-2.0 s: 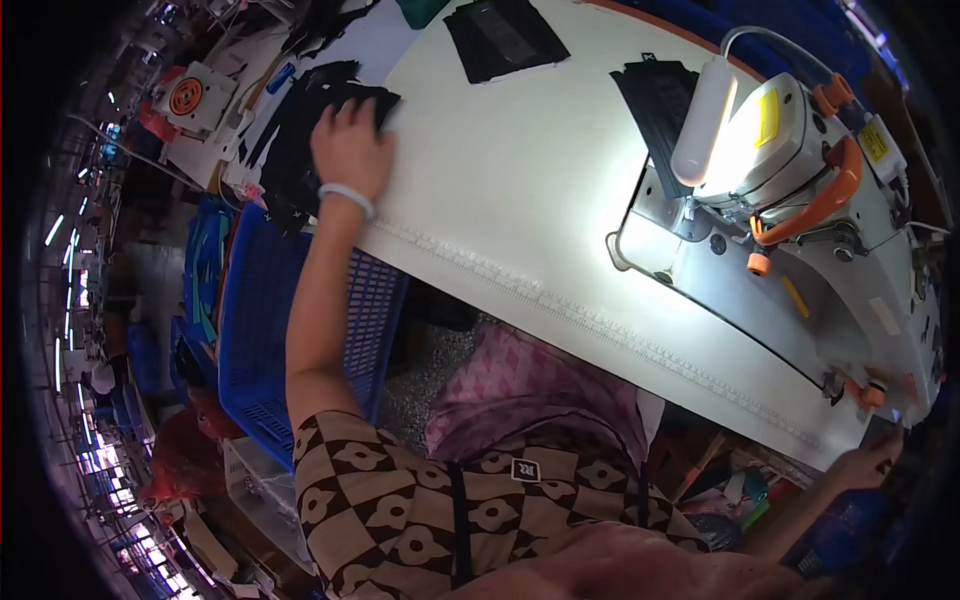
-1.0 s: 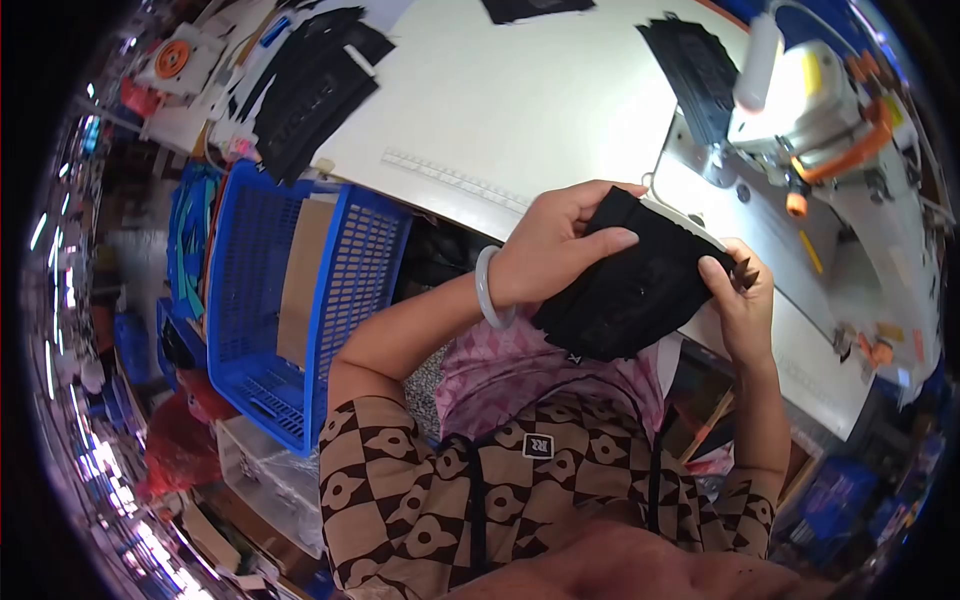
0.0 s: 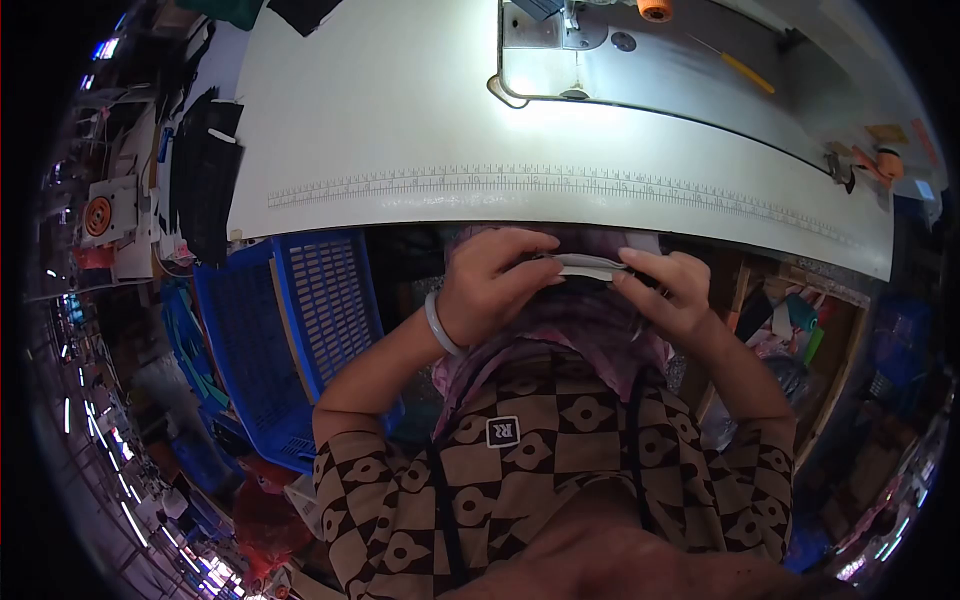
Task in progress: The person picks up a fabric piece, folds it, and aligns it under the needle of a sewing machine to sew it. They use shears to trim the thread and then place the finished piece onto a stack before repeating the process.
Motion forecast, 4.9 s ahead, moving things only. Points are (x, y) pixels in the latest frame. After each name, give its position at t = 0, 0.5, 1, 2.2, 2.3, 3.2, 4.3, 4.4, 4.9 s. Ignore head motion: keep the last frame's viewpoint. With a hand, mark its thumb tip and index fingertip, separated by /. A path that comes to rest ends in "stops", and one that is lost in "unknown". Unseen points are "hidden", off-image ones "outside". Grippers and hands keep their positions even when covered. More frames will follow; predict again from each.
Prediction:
black zippered fabric panel: (537, 7) (537, 7) (537, 7) (537, 7) (537, 7) outside outside stops
black zippered fabric panel: (585, 274) (593, 273) (540, 188) (541, 126) (541, 125) (532, 75) (532, 75) (536, 62) (535, 73)
small thread shears: (648, 292) (650, 282) (629, 91) (620, 87) (622, 86) hidden (677, 106) (656, 147) (641, 186)
left hand: (553, 278)/(551, 263) (552, 284)/(554, 268) (545, 111)/(521, 85) (568, 85)/(573, 43) (567, 86)/(570, 46) outside outside (553, 118)/(563, 91) (559, 161)/(577, 140)
right hand: (626, 283)/(617, 273) (626, 282)/(632, 267) (578, 112)/(579, 60) (634, 67)/(593, 47) (636, 69)/(593, 47) (662, 40)/(672, 35) (659, 96)/(637, 69) (638, 132)/(615, 107) (634, 156)/(616, 137)

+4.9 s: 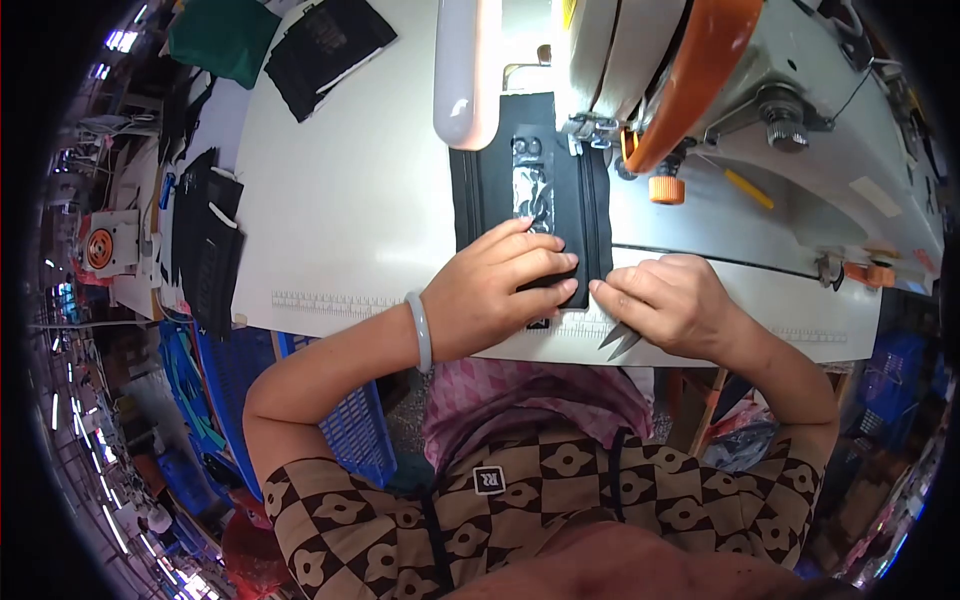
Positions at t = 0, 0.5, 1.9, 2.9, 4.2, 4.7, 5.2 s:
black zippered fabric panel: (533, 199) (530, 134) (477, 111) (471, 183) (469, 151) (469, 125) (484, 222)
small thread shears: (622, 336) (619, 248) (624, 213) (622, 237) (640, 226) (621, 216) (625, 217)
left hand: (549, 310)/(566, 291) (534, 225)/(563, 211) (536, 174)/(554, 159) (547, 232)/(567, 210) (533, 188)/(559, 175) (534, 157)/(556, 151) (531, 178)/(543, 159)
right hand: (620, 302)/(605, 288) (613, 225)/(595, 204) (628, 198)/(589, 152) (615, 219)/(588, 200) (635, 214)/(584, 179) (624, 194)/(593, 159) (627, 195)/(593, 168)

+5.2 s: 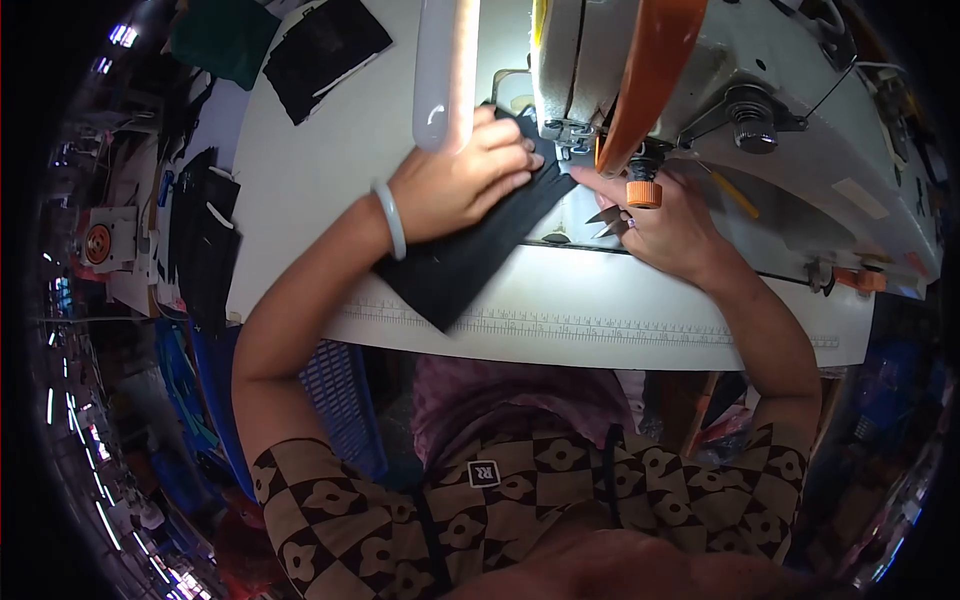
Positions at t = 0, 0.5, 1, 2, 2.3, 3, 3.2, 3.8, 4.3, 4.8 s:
black zippered fabric panel: (473, 225) (524, 252) (520, 227) (513, 84) (511, 83) (464, 203) (465, 168) (483, 100) (474, 49) (487, 58)
small thread shears: (610, 220) (604, 233) (607, 241) (610, 220) (610, 217) (610, 242) (609, 239) (765, 322) (872, 337) (914, 343)
left hand: (517, 183)/(529, 164) (550, 230)/(565, 183) (548, 314)/(556, 243) (542, 137)/(551, 87) (541, 132)/(553, 84) (544, 215)/(546, 177) (534, 185)/(536, 150) (535, 124)/(543, 87) (546, 121)/(544, 101) (268, 223)/(260, 194)
right hand: (613, 199)/(579, 173) (622, 207)/(575, 192) (617, 217)/(584, 198) (638, 213)/(578, 157) (636, 216)/(577, 152) (627, 219)/(568, 195) (629, 218)/(571, 194) (742, 272)/(736, 252) (918, 242)/(913, 250) (920, 320)/(924, 301)

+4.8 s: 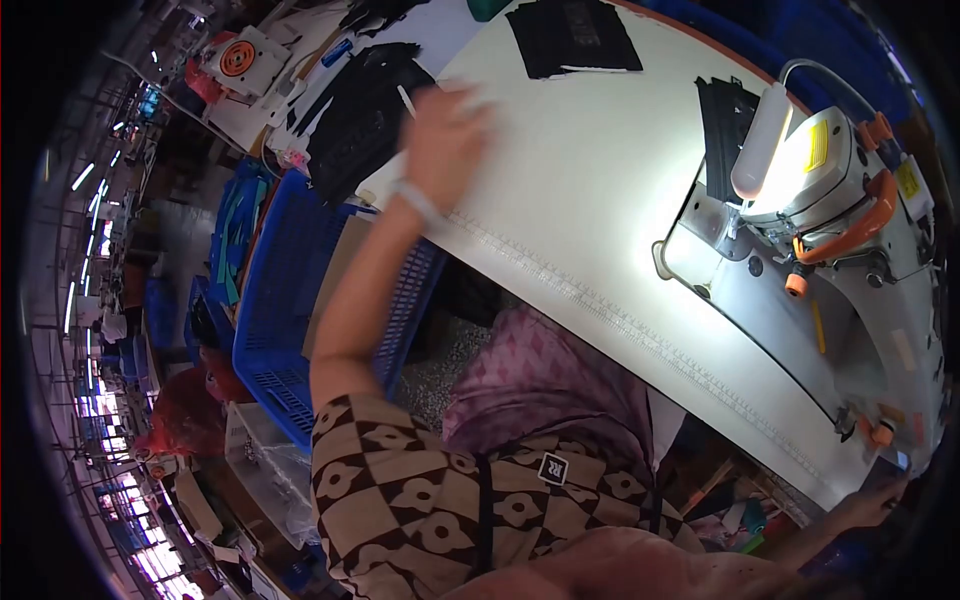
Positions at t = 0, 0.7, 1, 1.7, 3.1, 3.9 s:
black zippered fabric panel: (360, 132) (357, 110) (614, 268) (641, 396) (620, 413) (640, 315)
small thread shears: (891, 501) (692, 383) (689, 404) (683, 441) (667, 436) (706, 327)
left hand: (480, 138)/(492, 110) (313, 171)/(308, 151) (563, 358)/(584, 331) (608, 399)/(640, 380) (605, 414)/(612, 402) (690, 287)/(699, 255)
right hand: (903, 483)/(910, 471) (663, 352)/(653, 335) (662, 302)/(647, 288) (660, 420)/(687, 397) (642, 432)/(651, 424) (696, 322)/(710, 293)

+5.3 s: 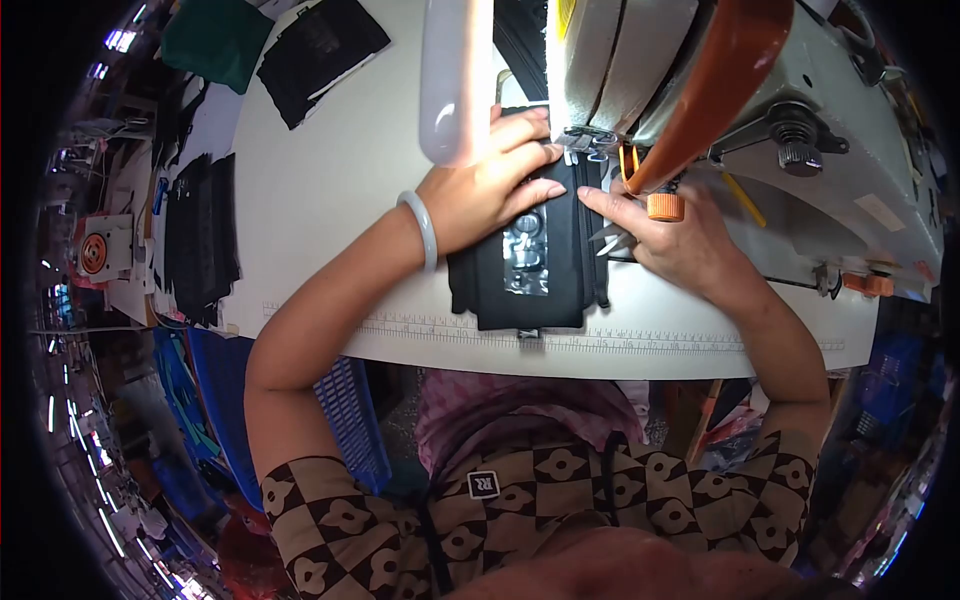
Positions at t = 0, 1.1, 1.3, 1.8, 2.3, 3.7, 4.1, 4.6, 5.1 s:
black zippered fabric panel: (519, 42) (497, 14) (354, 47) (324, 56) stops
black zippered fabric panel: (528, 225) (535, 187) (535, 187) (527, 182) (525, 178) (506, 84) (468, 215) (467, 204) (459, 149)
small thread shears: (615, 240) hidden hidden (626, 305) (622, 306) (616, 212) (620, 225) (624, 287) (617, 234)
left hand: (552, 196)/(550, 159) outside (285, 43)/(270, 44) (547, 300)/(561, 275) (542, 290)/(563, 270) (536, 174)/(545, 157) (547, 219)/(569, 186) (536, 250)/(565, 229) (528, 188)/(555, 168)
right hand: (640, 219)/(585, 195) (686, 123)/(684, 108) (693, 148)/(690, 133) (613, 279)/(597, 262) (617, 276)/(599, 263) (641, 209)/(593, 159) (632, 208)/(585, 173) (621, 252)/(596, 241) (632, 208)/(589, 181)

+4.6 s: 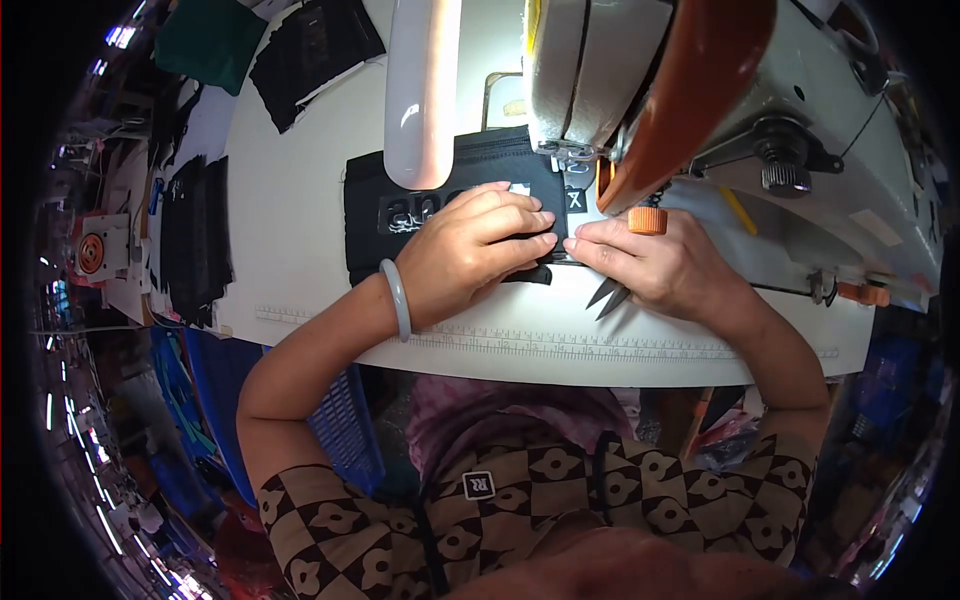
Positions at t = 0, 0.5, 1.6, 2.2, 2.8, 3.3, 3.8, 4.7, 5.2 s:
black zippered fabric panel: (458, 207) (449, 151) (507, 272) (515, 259) (518, 193) (508, 107) (451, 138) (469, 117) (506, 73)
small thread shears: (610, 295) (605, 241) (592, 250) (597, 282) (609, 310) (602, 238) (611, 226) (616, 239) hidden
left hand: (521, 258)/(550, 237) (513, 195)/(541, 175) (526, 244)/(544, 204) (538, 239)/(546, 195) (542, 268)/(540, 199) (531, 168)/(531, 113) (520, 169)/(512, 109) (523, 137)/(533, 103) (545, 124)/(552, 85)
right hand: (608, 260)/(583, 249) (621, 214)/(577, 187) (617, 219)/(569, 196) (613, 241)/(577, 218) (616, 272)/(584, 259) (627, 215)/(574, 183) (628, 213)/(585, 173) (623, 234)/(582, 199) unknown

